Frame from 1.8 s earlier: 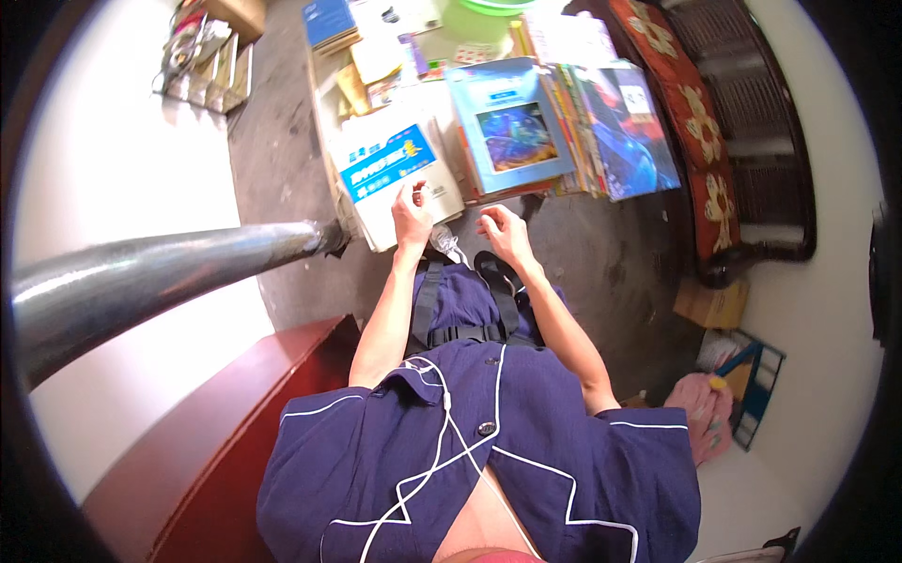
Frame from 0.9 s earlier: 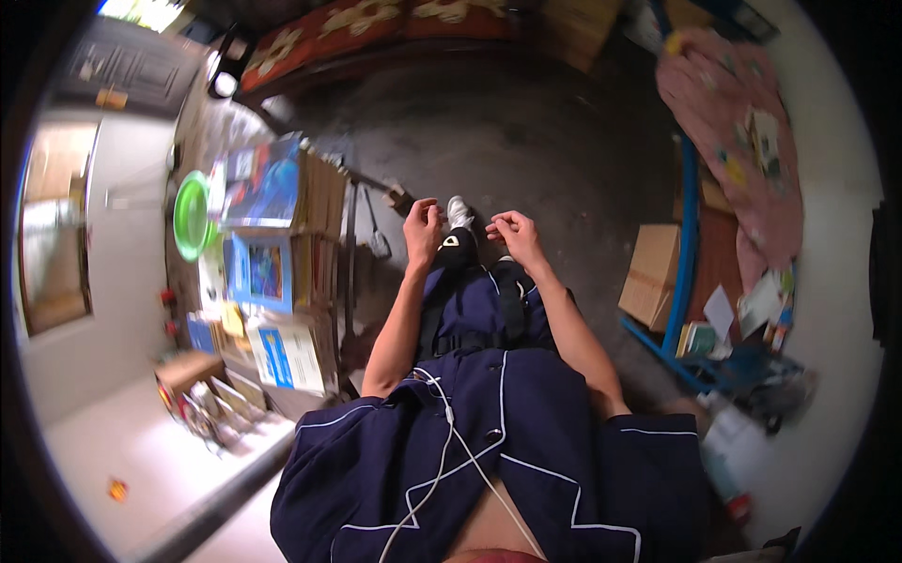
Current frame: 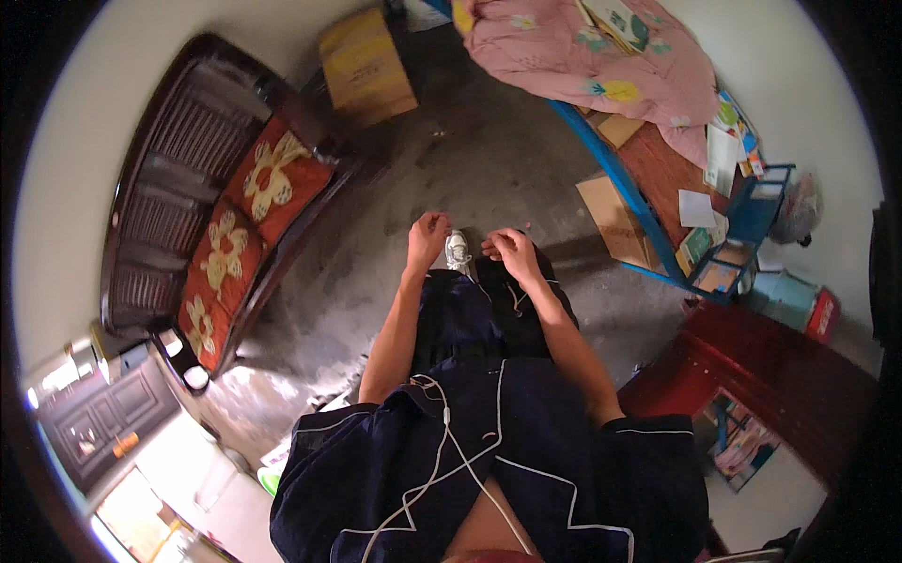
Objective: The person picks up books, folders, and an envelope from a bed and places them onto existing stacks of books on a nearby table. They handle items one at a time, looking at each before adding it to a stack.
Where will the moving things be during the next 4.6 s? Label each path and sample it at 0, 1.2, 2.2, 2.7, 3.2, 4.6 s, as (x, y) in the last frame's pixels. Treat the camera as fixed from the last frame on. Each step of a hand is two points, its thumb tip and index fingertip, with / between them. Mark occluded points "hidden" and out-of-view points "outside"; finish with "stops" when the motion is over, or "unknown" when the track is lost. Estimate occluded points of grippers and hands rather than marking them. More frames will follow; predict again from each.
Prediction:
green and white math book: (622, 23) (622, 23) (622, 23) (622, 23) (617, 23) (587, 39)
left hand: (442, 218)/(444, 218) (553, 26)/(554, 32) (583, 17)/(574, 18) (585, 17)/(575, 19) (592, 21)/(585, 24) (556, 24)/(556, 31)
right hand: (493, 236)/(488, 237) (571, 57)/(565, 58) (597, 31)/(593, 34) (589, 30)/(587, 35) (595, 32)/(592, 37) (591, 65)/(592, 67)

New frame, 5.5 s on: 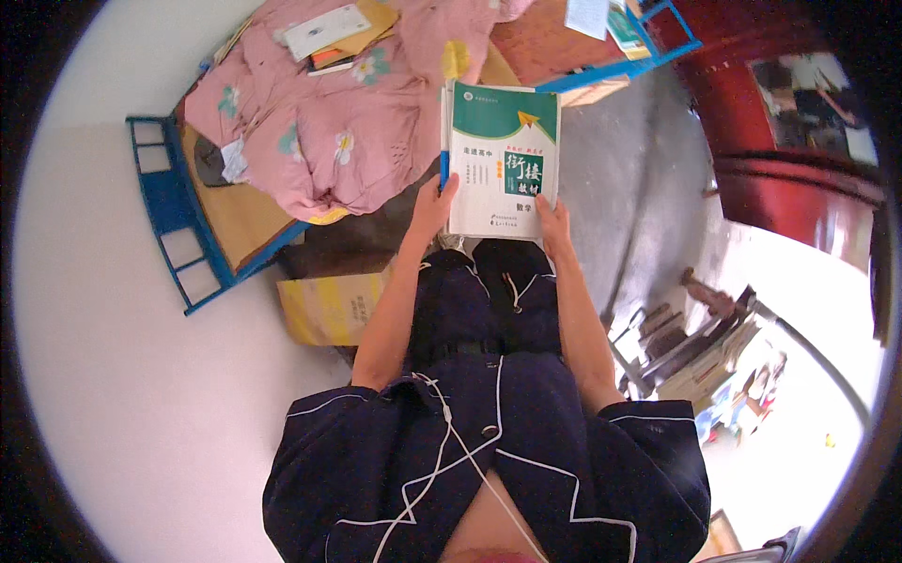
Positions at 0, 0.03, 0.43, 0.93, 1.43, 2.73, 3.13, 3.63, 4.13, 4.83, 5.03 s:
green and white math book: (503, 160) (507, 170) (596, 226) (672, 280) (701, 329) (728, 379) (727, 390) (722, 401) stops
white booklet with blue band: (444, 169) (448, 173) (550, 200) (655, 239) hidden hidden hidden hidden hidden hidden hidden
left hand: (456, 177)/(461, 186) (465, 184)/(466, 191) (561, 232)/(558, 212) (644, 262)/(645, 253) (692, 302)/(690, 297) (738, 355)/(728, 352) (736, 361)/(728, 359) (726, 377)/(719, 372) stops
right hand: (538, 199)/(535, 195) (542, 206)/(539, 203) (597, 261)/(593, 253) (656, 308)/(651, 302) unknown

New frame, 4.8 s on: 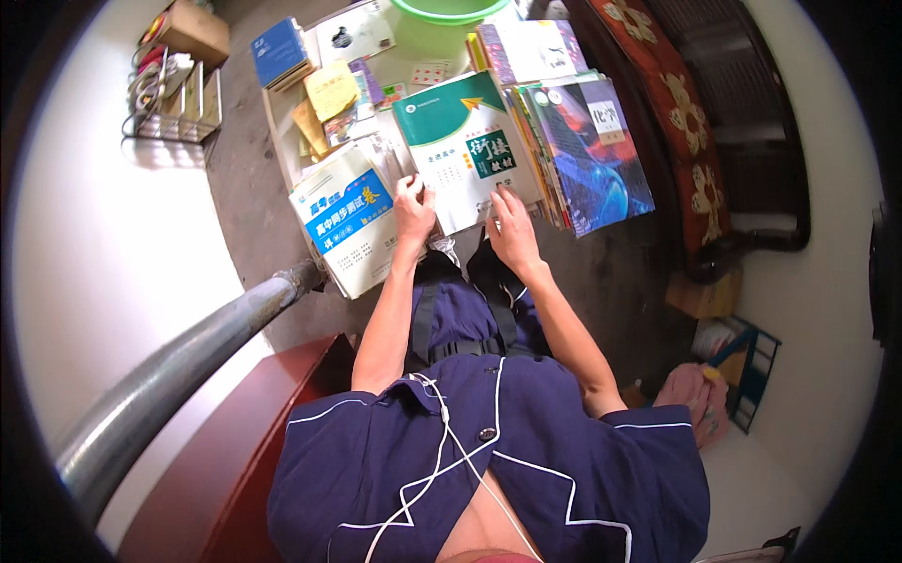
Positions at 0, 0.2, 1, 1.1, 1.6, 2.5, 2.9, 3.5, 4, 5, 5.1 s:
left hand: (431, 186)/(420, 176) (432, 188)/(419, 173) (599, 314)/(607, 305) (609, 329)/(615, 322) (645, 387)/(646, 384) (679, 413)/(678, 411) (687, 428)/(685, 425) (682, 446)/(680, 443) (675, 450)/(673, 447) (668, 433)/(667, 428) (668, 434)/(667, 429)
right hand: (493, 219)/(497, 195) (493, 231)/(500, 206) (605, 348)/(617, 339) (612, 362)/(623, 356) (628, 406)/(632, 405) (659, 421)/(658, 422) (670, 435)/(669, 435) (669, 450)/(666, 450) (663, 457)/(661, 456) (663, 441)/(661, 439) (662, 441)/(660, 439)

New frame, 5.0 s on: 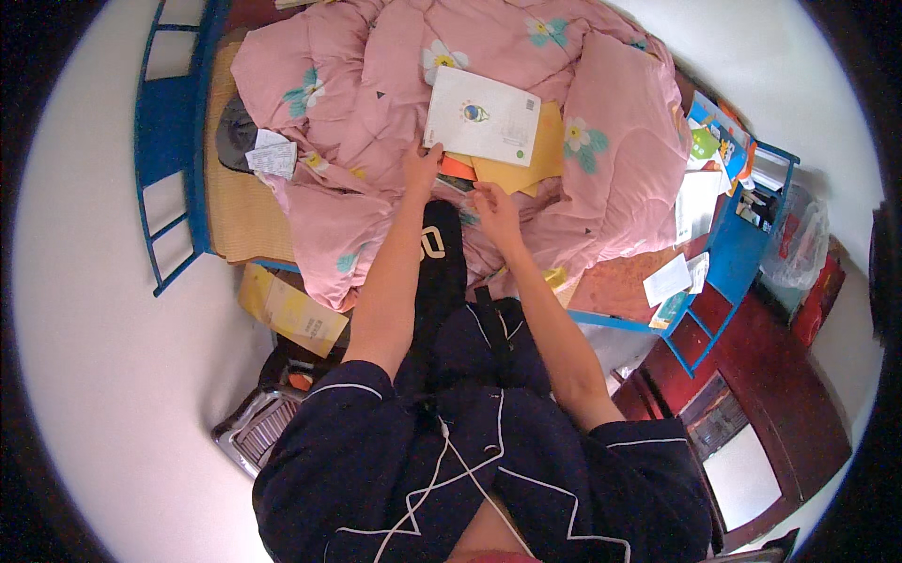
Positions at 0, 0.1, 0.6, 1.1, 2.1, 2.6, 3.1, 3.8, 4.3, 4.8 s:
white biology textbook: (482, 115) (479, 116) (475, 176) (512, 269) (439, 334) (472, 368) (502, 420) (504, 454) (519, 462) (530, 473)
left hand: (437, 145)/(430, 144) (437, 140)/(432, 144) (470, 194)/(468, 213) (460, 263)/(453, 246) (406, 344)/(404, 331) (444, 360)/(432, 355) (499, 411)/(484, 402) (514, 450)/(509, 441) (532, 457)/(531, 448) (544, 470)/(543, 463)
right hand: (475, 194)/(474, 186) (478, 195)/(476, 188) (509, 217)/(534, 195) (524, 277)/(523, 260) (472, 338)/(472, 323) (482, 379)/(484, 369) (491, 426)/(493, 419) (486, 457)/(487, 452) (502, 466)/(502, 462) (515, 474)/(514, 471)

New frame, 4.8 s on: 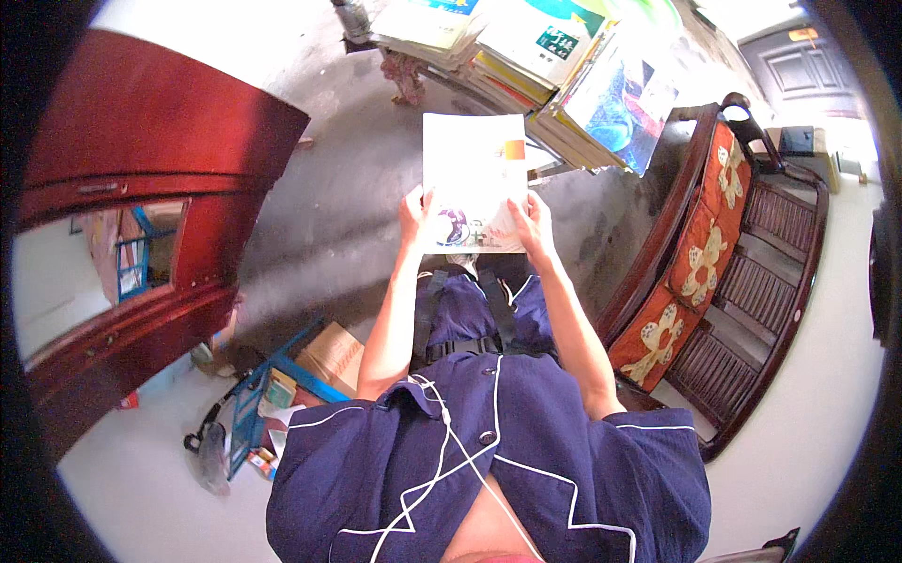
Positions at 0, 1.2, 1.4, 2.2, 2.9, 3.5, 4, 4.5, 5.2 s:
green and white math book: (547, 35) (547, 35) (547, 35) (547, 35) (569, 13) (523, 6) (462, 10) (462, 3) (603, 72)
white biology textbook: (475, 183) (568, 58) (554, 34) (547, 14) stops
left hand: (438, 188)/(438, 195) (518, 51)/(509, 65) (507, 33)/(497, 46) (503, 21)/(502, 19) (505, 28)/(498, 31) (494, 13)/(498, 18) (415, 12)/(422, 13) (407, 7)/(417, 8) (555, 50)/(559, 56)
right hand: (509, 201)/(509, 196) (579, 106)/(588, 103) (569, 83)/(581, 81) (551, 69)/(573, 63) (507, 51)/(515, 33) (501, 42)/(511, 17) (505, 27)/(515, 29) (495, 26)/(507, 30) (627, 121)/(631, 120)

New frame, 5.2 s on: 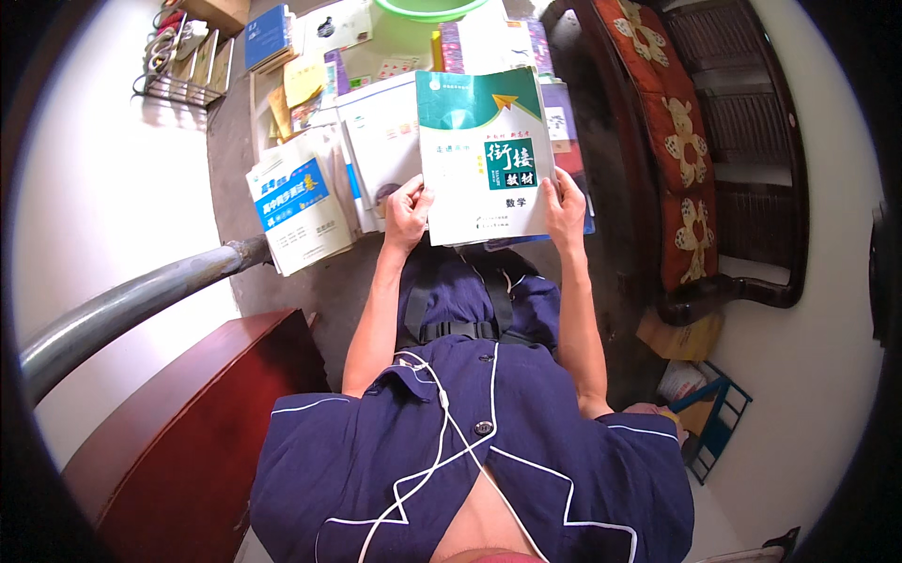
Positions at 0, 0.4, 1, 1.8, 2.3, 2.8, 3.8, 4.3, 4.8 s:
green and white math book: (486, 155) (519, 167) (524, 159) stops
white booklet with blue band: (352, 176) (352, 176) (352, 176) (352, 176) (352, 171) (342, 183) (311, 203) (418, 160) (516, 170)
left hand: (431, 187)/(438, 181) (471, 197)/(464, 206) (448, 196)/(442, 209) (369, 198)/(364, 203) (375, 197)/(369, 191) (350, 211)/(348, 200) (303, 246)/(307, 235) (367, 195)/(372, 216) (474, 203)/(463, 225)
right hand: (545, 180)/(547, 168) (576, 185)/(576, 175) (536, 177)/(539, 156) (388, 215)/(373, 196) (386, 211)/(369, 187) (388, 209)/(375, 191) (373, 189)/(379, 173) (487, 174)/(496, 148) (564, 181)/(570, 164)

